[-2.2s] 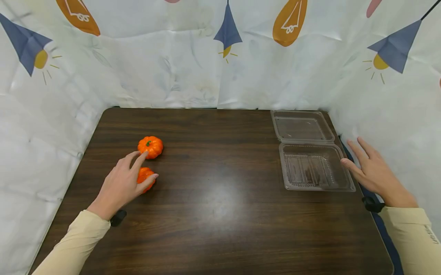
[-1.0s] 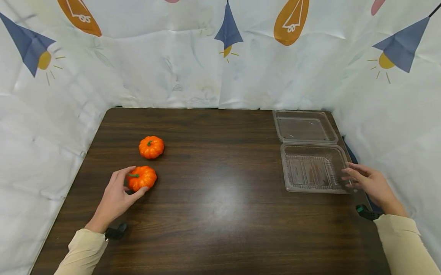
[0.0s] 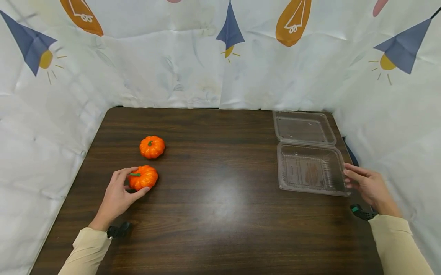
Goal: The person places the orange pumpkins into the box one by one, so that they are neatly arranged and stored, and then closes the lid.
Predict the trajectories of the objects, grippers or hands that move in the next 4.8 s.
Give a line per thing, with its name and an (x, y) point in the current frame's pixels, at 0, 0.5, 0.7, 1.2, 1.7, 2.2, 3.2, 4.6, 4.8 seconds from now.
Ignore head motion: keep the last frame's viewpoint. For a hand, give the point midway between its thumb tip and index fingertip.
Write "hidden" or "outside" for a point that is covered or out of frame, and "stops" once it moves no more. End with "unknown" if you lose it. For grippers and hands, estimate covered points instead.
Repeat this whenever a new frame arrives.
small orange pumpkin: (144, 177) (149, 174) (150, 171) (157, 166) (167, 164) (184, 159) (217, 162) (241, 170) (243, 171)
clear plastic clamshell box: (310, 157) (301, 157) (298, 157) (288, 157) (272, 156) (263, 159) (241, 161) (229, 161) (230, 160)
left hand: (134, 180) (140, 177) (142, 174) (150, 169) (159, 166) (177, 162) (211, 165) (238, 172) (239, 173)
right hand: (341, 170) (331, 170) (327, 169) (317, 168) (300, 166) (292, 169) (269, 171) (258, 169) (257, 169)

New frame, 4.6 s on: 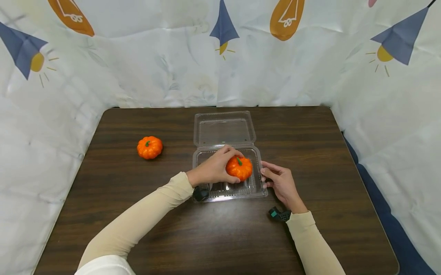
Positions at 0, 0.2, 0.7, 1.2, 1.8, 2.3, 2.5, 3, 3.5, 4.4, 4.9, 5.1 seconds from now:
left hand: (236, 171) (236, 171) (239, 175) (235, 168) (223, 158) (205, 150) (197, 147) (175, 139) (151, 138) (130, 144) (130, 147) (132, 148)

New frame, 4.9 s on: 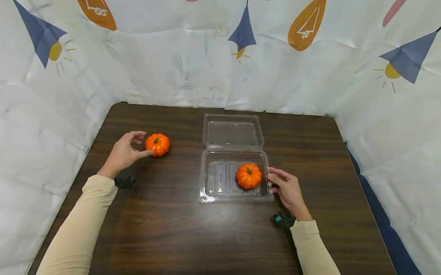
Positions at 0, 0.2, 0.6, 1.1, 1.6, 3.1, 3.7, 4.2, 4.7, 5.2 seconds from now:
small orange pumpkin: (158, 144) (158, 144) (158, 144) (158, 145) (158, 145) (183, 148) (196, 151) (205, 156) (214, 160) (222, 165)
left hand: (140, 143) (142, 144) (146, 144) (148, 145) (148, 145) (172, 150) (184, 153) (194, 157) (204, 162) (213, 168)

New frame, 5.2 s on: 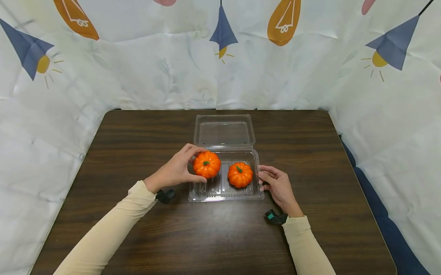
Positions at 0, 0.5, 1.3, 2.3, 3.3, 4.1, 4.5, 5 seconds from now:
small orange pumpkin: (207, 164) (211, 168) (215, 171) (216, 176) (212, 175) stops
left hand: (200, 168) (205, 171) (209, 174) (209, 177) (203, 166) (191, 138) (183, 132) (185, 132)

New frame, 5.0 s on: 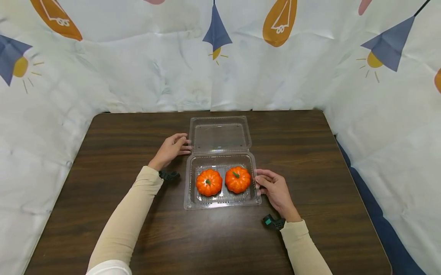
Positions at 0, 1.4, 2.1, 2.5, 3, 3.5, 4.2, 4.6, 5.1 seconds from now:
left hand: (178, 136) (184, 136) (183, 132) (181, 129) (182, 126) (182, 125) (180, 122) (179, 122) (179, 127)

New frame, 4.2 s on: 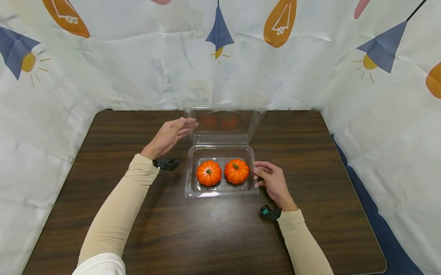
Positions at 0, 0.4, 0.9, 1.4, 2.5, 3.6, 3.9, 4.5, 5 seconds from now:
clear plastic clamshell box: (222, 154) (222, 156) (222, 159) (222, 167) stops
left hand: (183, 119) (182, 118) (182, 123) (185, 137) (184, 159) (185, 174) unknown
right hand: (248, 167) (248, 168) (248, 168) (248, 168) (248, 167) (250, 164) (252, 171) (248, 190) (248, 191)

